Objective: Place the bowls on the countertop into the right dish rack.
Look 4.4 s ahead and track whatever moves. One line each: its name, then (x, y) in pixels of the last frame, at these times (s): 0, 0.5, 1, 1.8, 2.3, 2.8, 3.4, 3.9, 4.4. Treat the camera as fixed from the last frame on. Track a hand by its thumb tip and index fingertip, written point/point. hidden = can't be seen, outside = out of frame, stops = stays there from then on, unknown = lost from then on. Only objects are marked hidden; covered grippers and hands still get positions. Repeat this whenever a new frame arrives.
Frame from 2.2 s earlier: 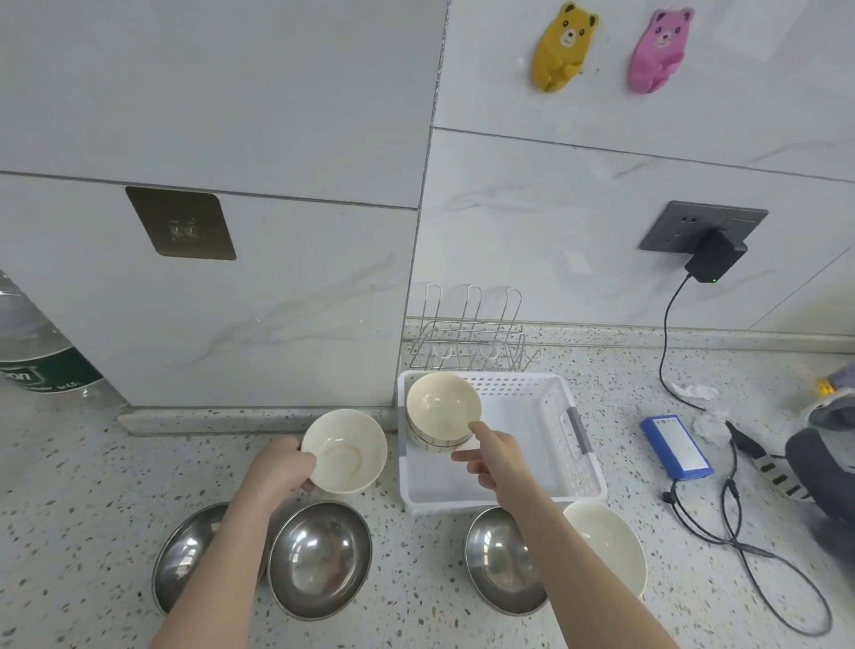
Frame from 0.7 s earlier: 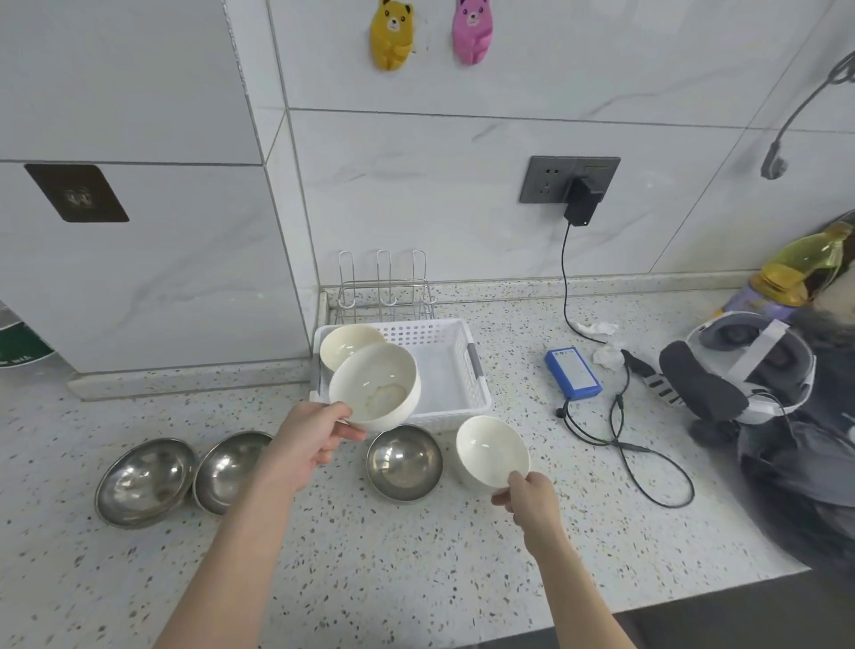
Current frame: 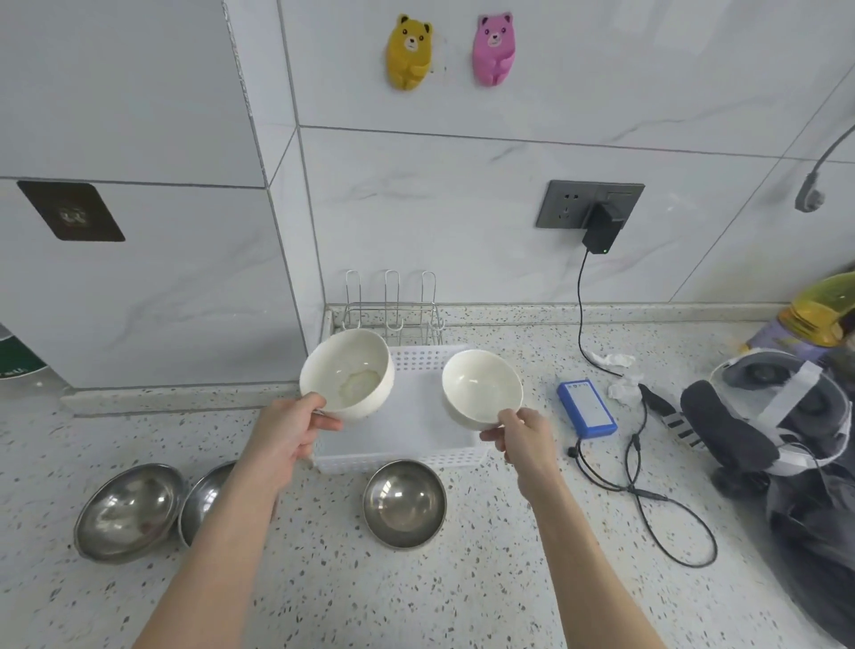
white ceramic bowl with ring mark: (347, 375) (338, 367) (376, 368) (445, 368) (445, 366) (439, 374) stops
plain white ceramic bowl: (481, 388) (434, 381) (441, 380) hidden hidden hidden (439, 405) stops
left hand: (320, 403)/(330, 405) (311, 392)/(321, 391) (348, 391)/(358, 392) (418, 373)/(417, 376) (419, 374)/(420, 397) (411, 385)/(413, 394) (404, 390)/(406, 389) (309, 521)/(322, 530) (235, 542)/(238, 546)
right hand: (505, 420)/(496, 417) (456, 408)/(453, 405) (458, 406)/(448, 412) (474, 385)/(474, 363) (470, 379)/(471, 366) (462, 380)/(470, 371) (469, 392)/(484, 367) (458, 496)/(456, 493) (435, 527)/(444, 503)

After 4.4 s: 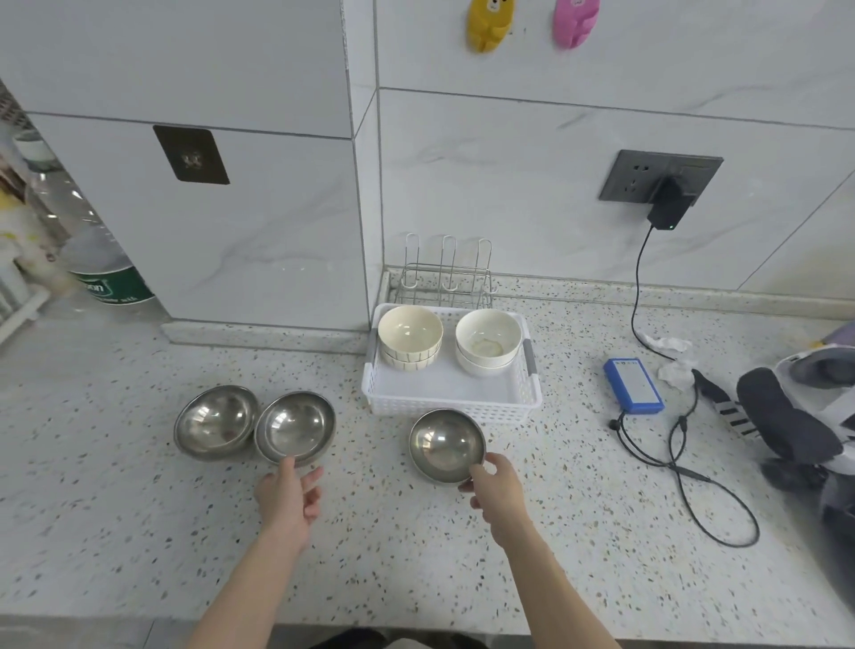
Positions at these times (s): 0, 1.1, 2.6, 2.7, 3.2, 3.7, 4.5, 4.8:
stainless steel bowl: (446, 446) (512, 384) (500, 375) (495, 377) (485, 382) (487, 387) stops
stainless steel bowl: (294, 428) (374, 378) (410, 363) (411, 364) (409, 371) (393, 360) (410, 377) (408, 369)
left hand: (299, 457)/(301, 463) (359, 399)/(354, 392) (390, 371)/(387, 363) (391, 372)/(387, 363) (390, 381)/(386, 370) (373, 378)/(375, 371) (390, 376)/(393, 390) (386, 344)/(384, 355)
right hand: (475, 469)/(484, 452) (544, 410)/(538, 399) (533, 351)/(527, 357) (524, 353)/(520, 360) (515, 360)/(512, 360) (522, 374)/(519, 376) (433, 387)/(436, 371) (424, 366)/(435, 359)

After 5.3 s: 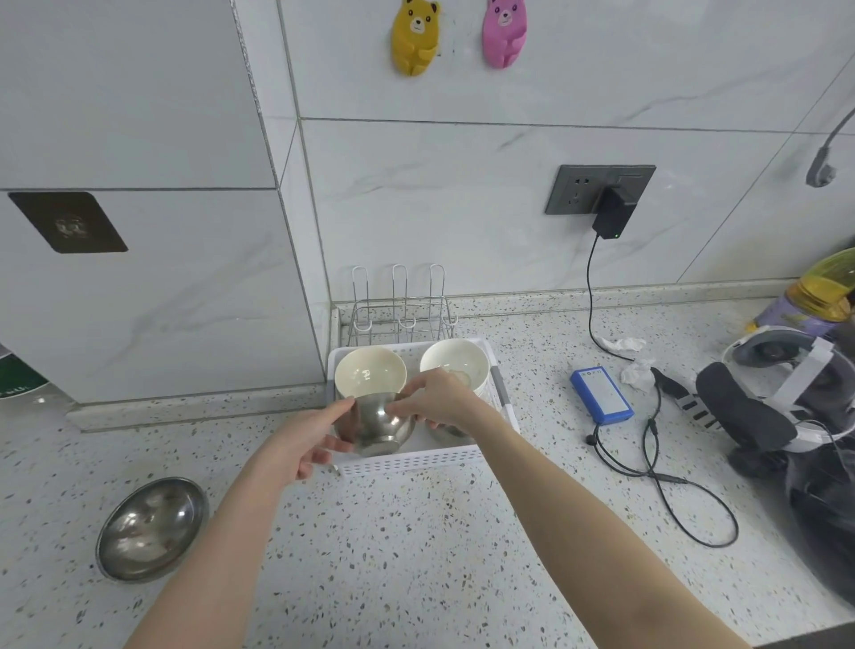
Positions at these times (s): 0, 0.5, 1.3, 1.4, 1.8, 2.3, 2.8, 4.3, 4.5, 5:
stainless steel bowl: (152, 529) (152, 529) (152, 529) (152, 529) (152, 529) (159, 519) (193, 451) (355, 360) (361, 361) (371, 380)
left hand: (354, 396)/(343, 421) (355, 424)/(349, 414) (270, 493)/(274, 492) (232, 507)/(237, 518) (107, 546)/(74, 557) (128, 546)/(137, 542) (174, 471)/(190, 477) (336, 357)/(319, 330) (343, 361)/(331, 341) (356, 365)/(346, 368)
right hand: (385, 408)/(399, 408) (388, 434)/(404, 427) (385, 487)/(373, 458) (361, 503)/(348, 479) (225, 551)/(227, 509) (191, 530)/(214, 471) (203, 474)/(221, 413) (380, 358)/(390, 333) (374, 369)/(393, 337) (385, 381)/(402, 360)

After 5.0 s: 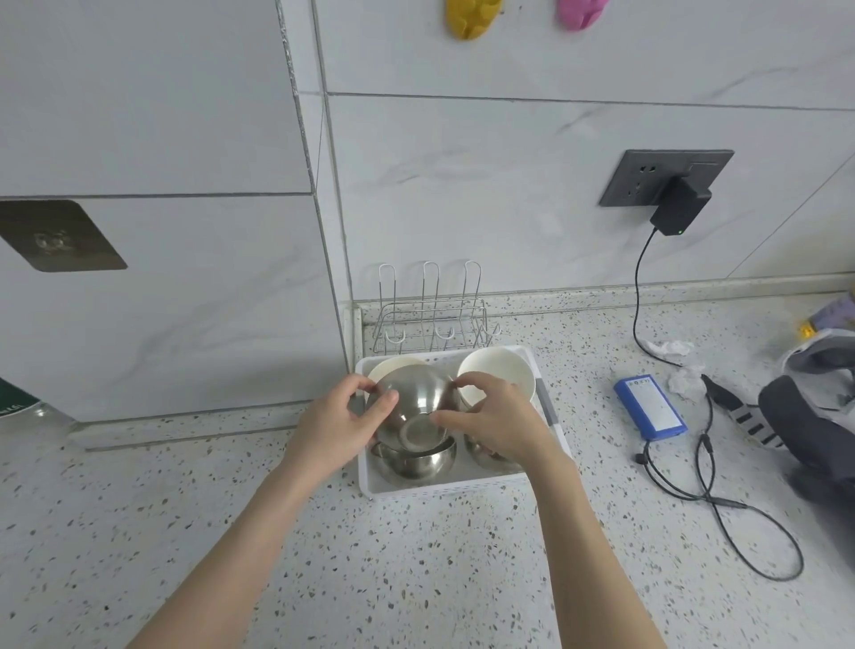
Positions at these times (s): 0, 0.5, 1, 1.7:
stainless steel bowl: (413, 408) (416, 413) (420, 421) (422, 436)
left hand: (396, 392)/(382, 392) (407, 405)/(390, 405) (411, 434)/(395, 411) (414, 442)/(393, 418)
right hand: (431, 412)/(446, 382) (425, 417)/(448, 396) (435, 444)/(448, 403) (443, 446)/(438, 429)

